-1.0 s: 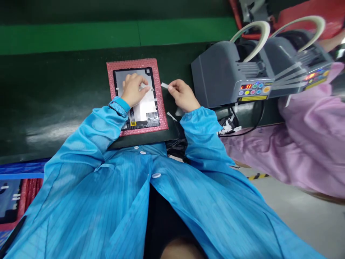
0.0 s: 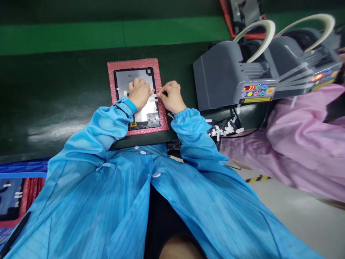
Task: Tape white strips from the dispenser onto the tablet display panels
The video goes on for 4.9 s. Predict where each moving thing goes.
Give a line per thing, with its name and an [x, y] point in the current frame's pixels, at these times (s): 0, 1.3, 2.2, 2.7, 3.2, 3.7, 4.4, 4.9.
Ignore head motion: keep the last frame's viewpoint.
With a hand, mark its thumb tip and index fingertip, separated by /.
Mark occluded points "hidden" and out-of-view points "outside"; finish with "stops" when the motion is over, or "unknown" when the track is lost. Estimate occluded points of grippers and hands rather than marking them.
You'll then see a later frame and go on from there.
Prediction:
tablet display panel: hidden [229, 6] outside [175, 6] outside [143, 98] [135, 98] [136, 97]
pink bubble wrap sleeve: hidden [221, 17] [193, 4] [172, 31] [143, 69] [137, 105] [134, 102] [136, 100]
left hand: [152, 92]/[149, 95] [138, 87]/[137, 86] [149, 15]/[150, 26] unknown
right hand: [156, 92]/[157, 95] [169, 96]/[161, 92] [176, 14]/[176, 19] [184, 16]/[185, 24] [197, 19]/[186, 32] [163, 104]/[165, 107] [152, 103]/[154, 107] [246, 110]/[229, 120]

